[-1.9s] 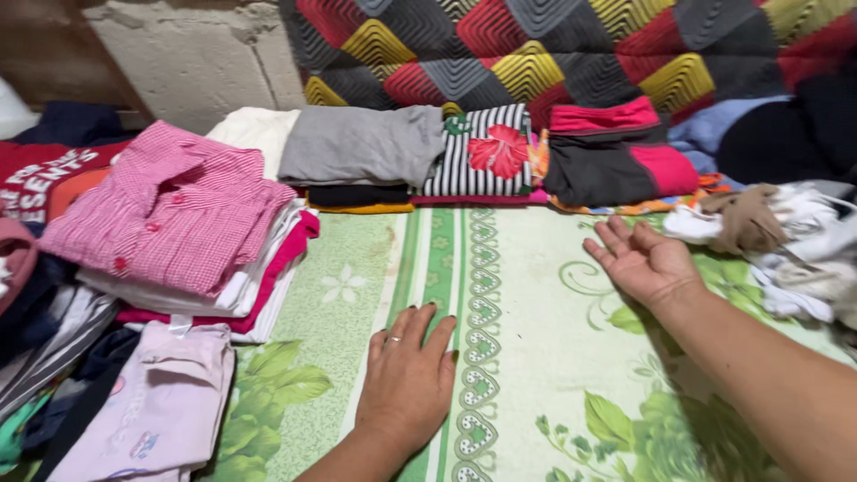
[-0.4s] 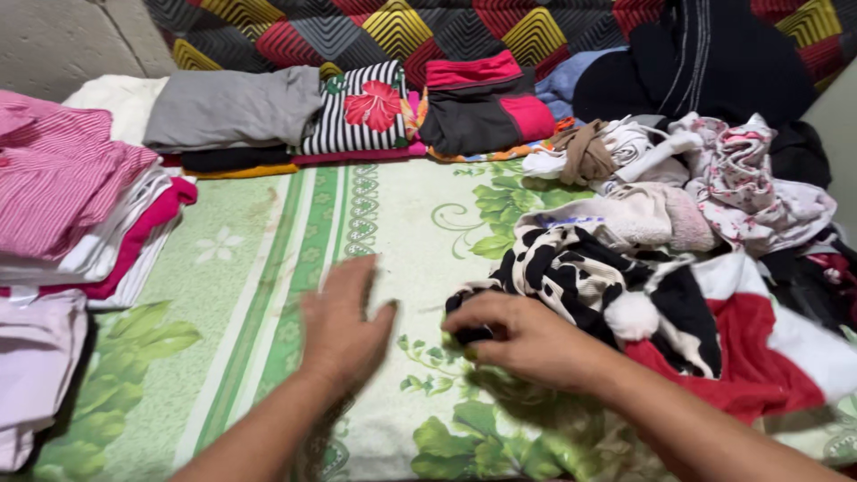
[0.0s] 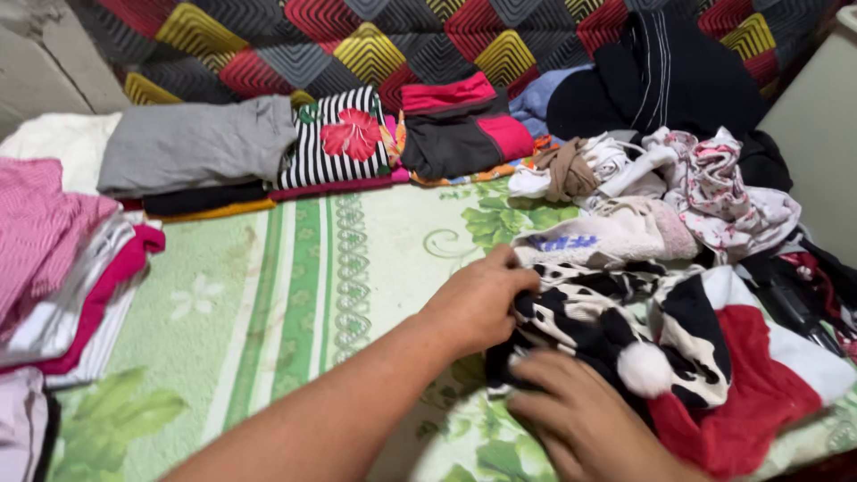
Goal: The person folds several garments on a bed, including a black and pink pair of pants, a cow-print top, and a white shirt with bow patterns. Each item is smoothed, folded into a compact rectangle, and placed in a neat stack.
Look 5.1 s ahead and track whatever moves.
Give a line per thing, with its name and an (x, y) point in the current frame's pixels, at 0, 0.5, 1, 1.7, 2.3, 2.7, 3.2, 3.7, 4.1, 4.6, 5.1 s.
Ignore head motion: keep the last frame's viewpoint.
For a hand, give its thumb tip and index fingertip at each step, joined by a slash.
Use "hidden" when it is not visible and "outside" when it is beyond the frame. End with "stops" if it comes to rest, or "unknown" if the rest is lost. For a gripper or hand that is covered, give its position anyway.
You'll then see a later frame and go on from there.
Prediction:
cow-print top: (596, 315) (343, 262) (345, 261) (350, 262) (359, 262) (382, 201) (435, 278) (451, 322) (365, 243) (360, 289) (381, 317)
cream towel with blue print: (609, 237) (562, 250) (683, 228) (639, 141) (568, 124) stops
red and white Santa hat: (743, 368) (743, 368) (688, 342) (669, 201) (601, 219) stops
left hand: (499, 313)/(526, 288) (259, 293)/(245, 267) (263, 296)/(242, 264) (264, 298)/(243, 264) (324, 303)/(300, 262) (225, 210)/(203, 178) (217, 353)/(239, 319) (353, 314)/(350, 290) (216, 261)/(187, 214) (199, 375)/(231, 372) (221, 333)/(216, 325)
right hand: (543, 426)/(518, 400) (601, 245)/(631, 211) (691, 292)/(702, 267) (563, 231)/(579, 206) (456, 250)/(473, 197) (537, 142)/(538, 135) (631, 248)/(628, 239) (527, 314)/(518, 302) (535, 208)/(519, 190) (524, 355)/(489, 349) (544, 272)/(548, 274)

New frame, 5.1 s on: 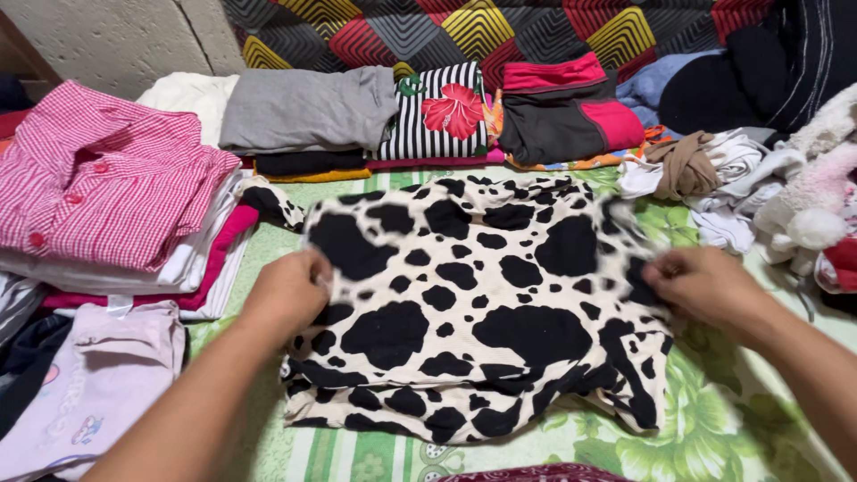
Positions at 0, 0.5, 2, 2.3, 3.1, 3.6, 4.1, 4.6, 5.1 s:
cow-print top: (475, 301) (481, 315) (521, 229) (530, 217) (556, 225) (510, 297) (499, 293) (565, 272) (529, 275)
left hand: (331, 292)/(325, 284) (354, 284)/(337, 292) (475, 363)/(485, 342) (394, 245)/(372, 199) (449, 162)/(444, 157) (282, 325)/(290, 324) (390, 268)/(368, 223) (369, 266)/(374, 242) (380, 253)/(385, 237)
right hand: (652, 281)/(654, 284) (631, 268)/(640, 263) (679, 253)/(673, 259) (661, 262)/(667, 265) (649, 308)/(658, 287) (696, 321)/(706, 332) (589, 219)/(593, 200) (655, 200)/(665, 184) (550, 351)/(529, 355)

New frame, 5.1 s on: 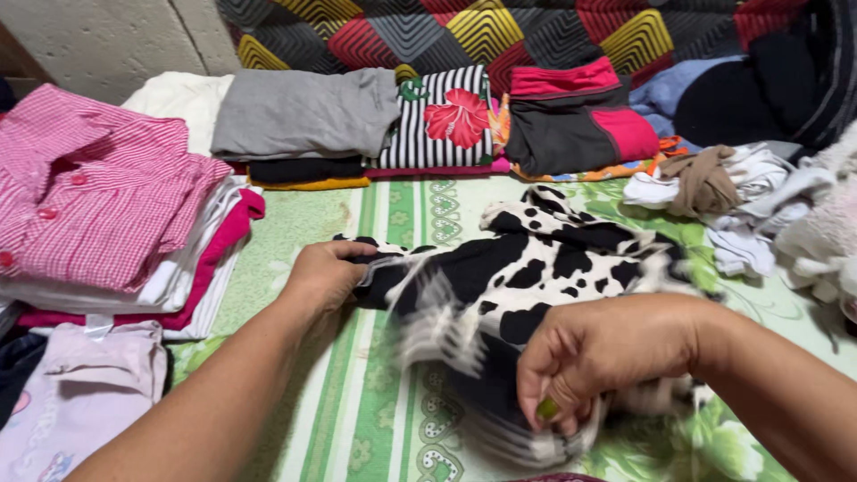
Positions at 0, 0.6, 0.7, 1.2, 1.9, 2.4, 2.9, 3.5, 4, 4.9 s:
cow-print top: (536, 295) (488, 253) (492, 272) (503, 270) (486, 274) (503, 278) (511, 297) (522, 311) (514, 282) (498, 280)
left hand: (379, 268)/(384, 250) (363, 201)/(344, 137) (356, 200)/(340, 137) (447, 370)/(461, 315) (310, 366)/(334, 356) (318, 362)/(322, 351) (377, 309)/(367, 296) (428, 318)/(414, 265) (355, 201)/(345, 192) (375, 367)/(385, 355)
right hand: (558, 381)/(536, 383) (616, 141)/(622, 120) (607, 168)/(616, 136) (671, 242)/(658, 233) (640, 297)/(647, 307) (712, 331)/(707, 326) (634, 247)/(642, 247) (561, 375)/(540, 375) (624, 206)/(625, 200) (653, 385)/(647, 380)

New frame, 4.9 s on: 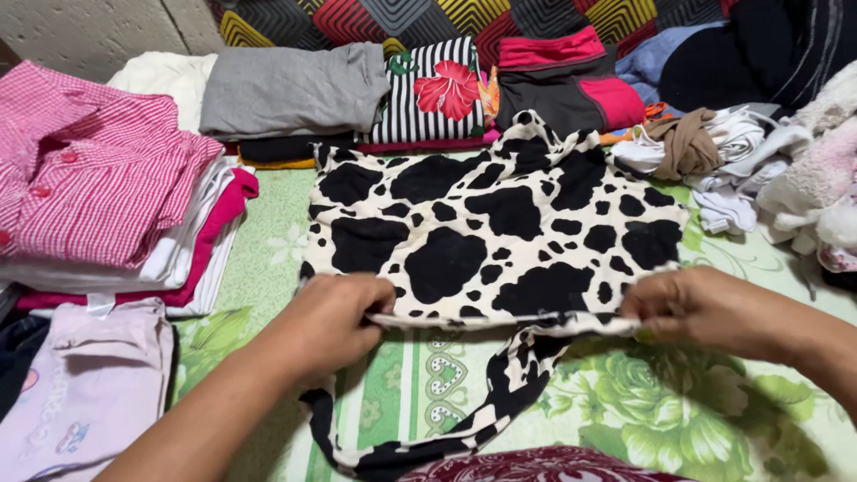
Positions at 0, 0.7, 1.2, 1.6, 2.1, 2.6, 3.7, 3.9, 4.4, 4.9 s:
cow-print top: (489, 241) (500, 223) (501, 216) (482, 223) (498, 267) (504, 270) (505, 278) (504, 281) (506, 294) (495, 290)
left hand: (372, 329)/(381, 317) (335, 261)/(320, 243) (332, 259)/(316, 241) (284, 269)/(281, 225) (292, 300)/(285, 260) (451, 287)/(460, 264) (426, 214)/(419, 193) (452, 218)/(459, 205) (463, 261)/(461, 254) (371, 160)/(364, 111)
right hand: (637, 334)/(632, 330) (575, 364)/(535, 326) (637, 185)/(628, 181) (662, 221)/(659, 234) (681, 265)/(691, 266) (608, 251)/(620, 253) (589, 270)/(587, 246) stops

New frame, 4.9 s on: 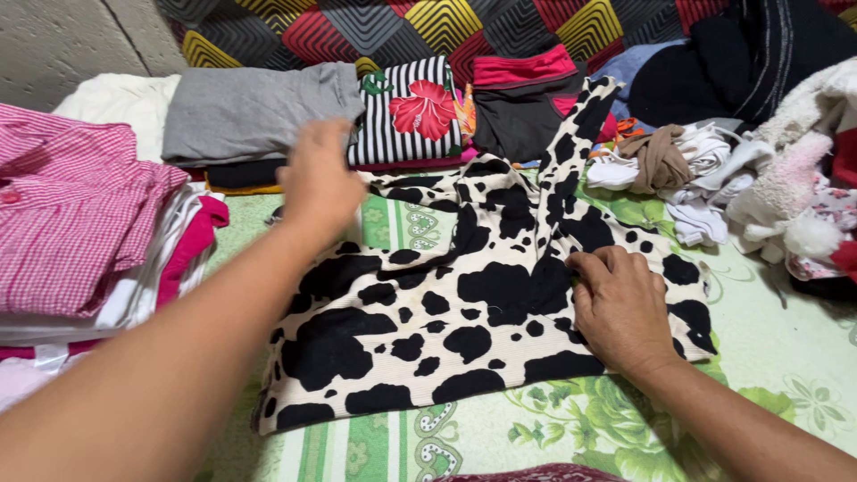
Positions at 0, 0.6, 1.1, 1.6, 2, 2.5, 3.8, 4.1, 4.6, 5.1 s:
cow-print top: (482, 308) (481, 299) (469, 288) (469, 288) (469, 288) (487, 284) (509, 298) (496, 293) (486, 296) (483, 292)
left hand: (351, 179)/(343, 129) (314, 246)/(304, 224) (421, 325)/(410, 275) (303, 280)/(270, 252) (291, 284)/(287, 233) (420, 311)/(396, 267) (444, 138)/(451, 132) (295, 167)/(312, 175) (316, 253)/(330, 225) (283, 304)/(297, 300)
right hand: (577, 283)/(573, 261) (579, 284)/(574, 261) (575, 283)/(571, 259) (577, 274)/(568, 254) (577, 277)/(568, 253) (596, 174)/(595, 172) (609, 263)/(612, 255) (613, 269)/(617, 260) (591, 246)/(595, 234) (602, 280)/(588, 280)

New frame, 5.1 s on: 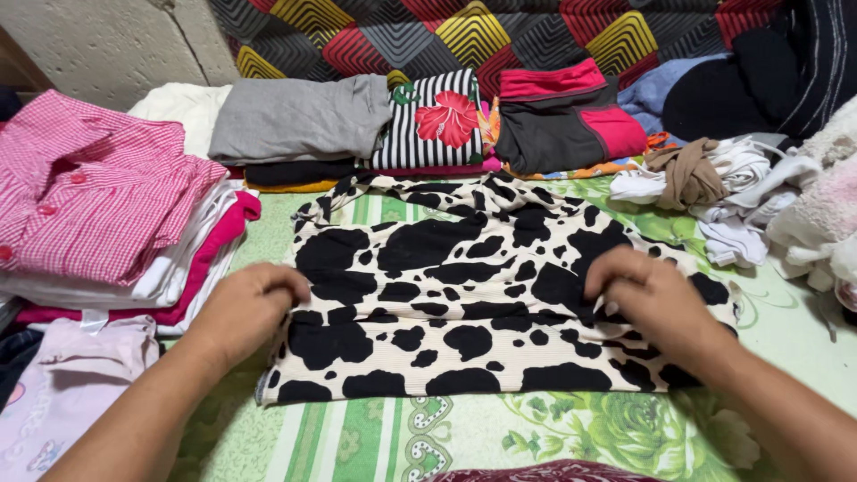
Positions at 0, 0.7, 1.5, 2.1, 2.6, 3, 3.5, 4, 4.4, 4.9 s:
cow-print top: (482, 297) (475, 300) (475, 294) (485, 293) (491, 295) (493, 295) (488, 292) (488, 292) (488, 292) (499, 293)
left hand: (289, 297)/(303, 294) (306, 239)/(301, 227) (291, 218)/(296, 197) (312, 241)/(308, 218) (313, 276)/(304, 247) (307, 310)/(287, 263) (275, 375)/(344, 322) (436, 290)/(431, 249) (329, 280)/(311, 245) (360, 235)/(369, 225)
right hand: (606, 292)/(593, 292) (530, 242)/(532, 232) (563, 300)/(548, 265) (610, 274)/(612, 244) (632, 276)/(622, 258) (632, 295)/(610, 274) (665, 334)/(660, 312) (552, 273)/(545, 246) (588, 248)/(592, 222) (524, 198)/(530, 186)

